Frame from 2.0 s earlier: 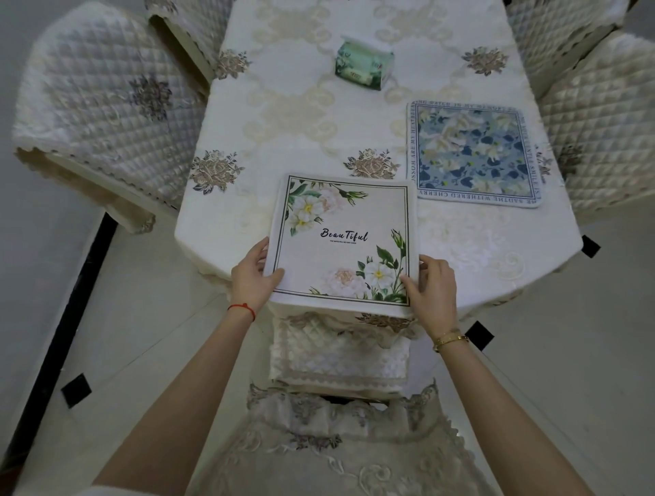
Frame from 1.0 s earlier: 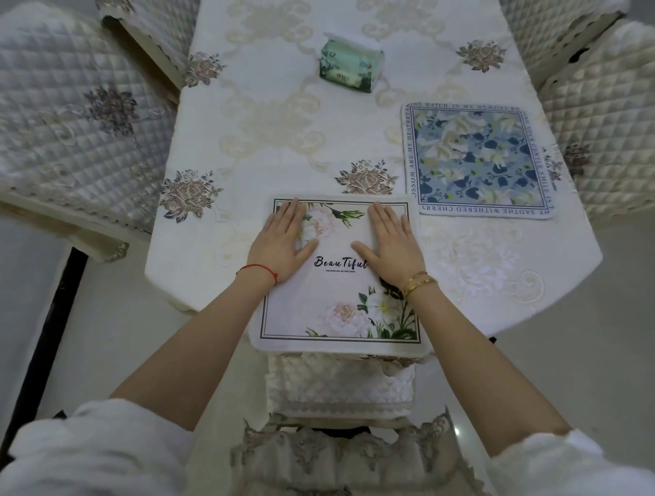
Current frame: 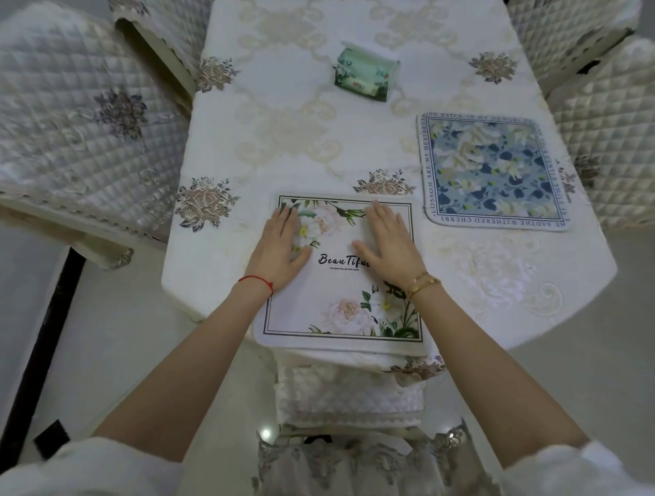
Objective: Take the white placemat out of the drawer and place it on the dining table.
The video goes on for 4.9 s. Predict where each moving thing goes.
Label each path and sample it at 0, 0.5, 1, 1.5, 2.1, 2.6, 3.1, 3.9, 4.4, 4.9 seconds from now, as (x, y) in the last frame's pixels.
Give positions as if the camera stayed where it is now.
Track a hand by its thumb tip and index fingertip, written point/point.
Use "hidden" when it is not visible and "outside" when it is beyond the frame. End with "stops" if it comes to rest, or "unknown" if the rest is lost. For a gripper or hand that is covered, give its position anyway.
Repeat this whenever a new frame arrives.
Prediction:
left hand: (309, 244)/(292, 209) (315, 224)/(301, 189) (323, 243)/(310, 203) (303, 270)/(286, 230) (310, 319)/(294, 274) (314, 343)/(298, 299) (320, 296)/(304, 253) (309, 267)/(295, 228) (320, 233)/(301, 192) (317, 259)/(302, 214)
right hand: (356, 239)/(370, 205) (344, 228)/(351, 195) (352, 238)/(365, 206) (380, 266)/(397, 233) (379, 325)/(391, 282) (360, 341)/(371, 301) (369, 290)/(382, 252) (376, 264)/(393, 227) (333, 233)/(347, 195) (365, 254)/(380, 216)

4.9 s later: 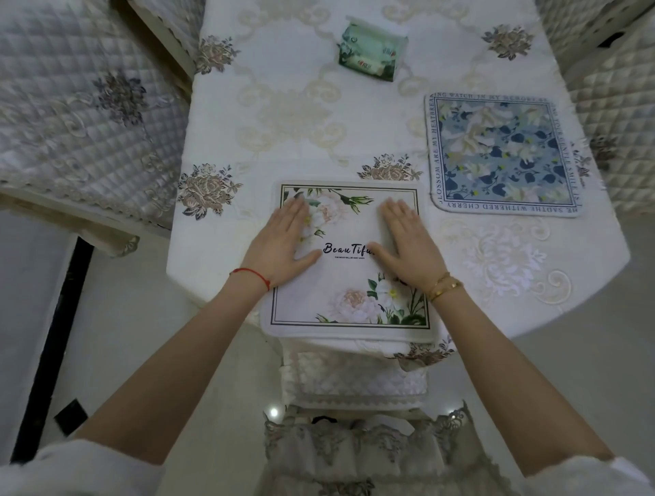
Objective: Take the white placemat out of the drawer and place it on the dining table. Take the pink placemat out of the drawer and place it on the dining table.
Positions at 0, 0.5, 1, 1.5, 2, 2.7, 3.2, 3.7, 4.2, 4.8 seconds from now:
left hand: (321, 248)/(305, 201) (306, 282)/(288, 236) (321, 326)/(301, 275) (292, 339)/(274, 302) (367, 454)/(370, 413) outside outside outside outside outside
right hand: (369, 242)/(385, 203) (390, 278)/(405, 240) (353, 328)/(369, 282) (424, 347)/(440, 310) outside/(582, 461) outside outside outside outside outside

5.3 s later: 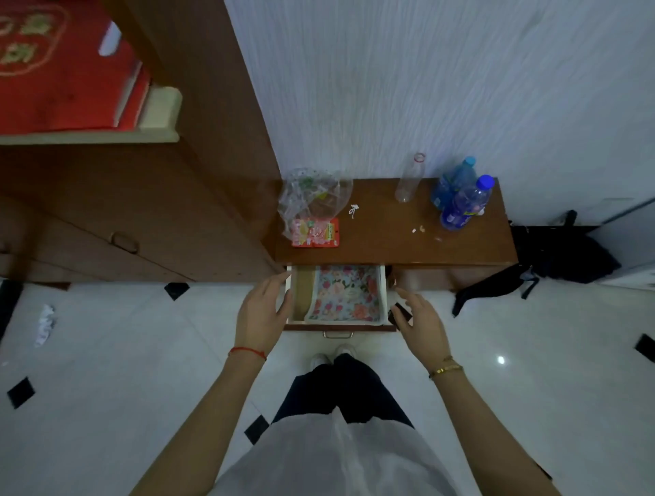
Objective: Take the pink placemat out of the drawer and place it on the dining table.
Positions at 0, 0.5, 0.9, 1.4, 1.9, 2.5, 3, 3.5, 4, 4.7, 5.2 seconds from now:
pink floral placemat: (346, 292) (346, 292) (346, 292) (345, 295) (343, 296) (339, 315) (372, 359) (495, 458) outside outside hidden
left hand: (288, 293)/(286, 275) (308, 287)/(307, 276) (317, 290)/(313, 282) (317, 302)/(312, 299) (314, 293)/(309, 289) (300, 315)/(297, 312) (313, 359)/(311, 347) (431, 431)/(430, 411) outside outside unknown
right hand: (394, 309)/(397, 293) (383, 294)/(388, 283) (375, 294)/(379, 284) (372, 297)/(378, 286) (379, 297)/(379, 287) (381, 329)/(384, 313) (437, 388)/(438, 375) outside outside outside unknown

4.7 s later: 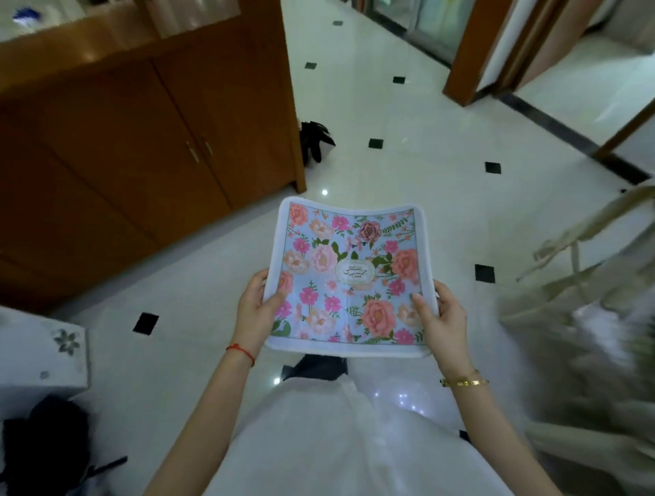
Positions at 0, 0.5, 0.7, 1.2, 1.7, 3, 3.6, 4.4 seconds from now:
pink floral placemat: (351, 277) (448, 166) (499, 144) (636, 79) outside outside outside outside
left hand: (290, 284)/(285, 275) (404, 147)/(402, 139) (457, 124)/(457, 116) (598, 56)/(600, 48) outside outside outside outside
right hand: (414, 295)/(416, 284) (496, 192)/(502, 189) (542, 168)/(549, 163) outside outside outside outside outside

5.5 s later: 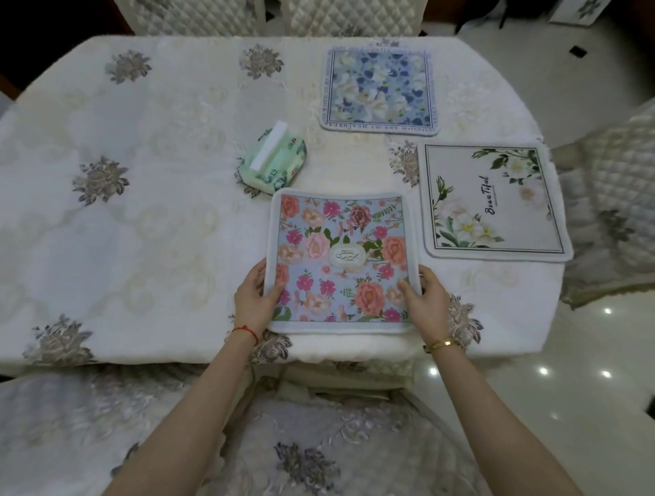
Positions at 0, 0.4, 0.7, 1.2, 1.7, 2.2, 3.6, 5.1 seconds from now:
left hand: (284, 281)/(270, 259) (287, 275)/(272, 255) (292, 247)/(283, 225) (320, 215)/(310, 190) (305, 221)/(288, 189) (327, 242)/(313, 204) (323, 325)/(310, 283) (311, 245)/(299, 210)
right hand: (399, 281)/(411, 268) (397, 282)/(413, 265) (378, 250)/(396, 227) (332, 221)/(340, 192) (368, 224)/(384, 194) (354, 247)/(364, 212) (347, 327)/(353, 293) (349, 242)/(361, 210)

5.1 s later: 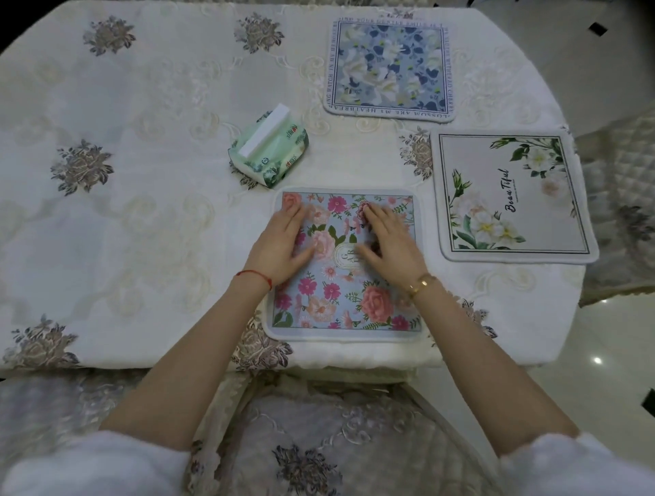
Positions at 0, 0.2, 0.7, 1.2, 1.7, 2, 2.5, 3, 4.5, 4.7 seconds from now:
left hand: (314, 245)/(301, 205) (329, 226)/(316, 184) (315, 228)/(287, 182) (322, 256)/(309, 210) (325, 297)/(311, 250) (320, 309)/(307, 262) (319, 329)/(310, 282) (298, 335)/(285, 287) (326, 227)/(307, 186) (310, 227)/(286, 186)
right hand: (355, 241)/(369, 206) (328, 226)/(340, 190) (382, 231)/(405, 190) (359, 252)/(369, 214) (353, 298)/(363, 253) (361, 307)/(372, 264) (344, 332)/(351, 290) (406, 333)/(414, 296) (345, 229)/(357, 188) (373, 231)/(391, 189)

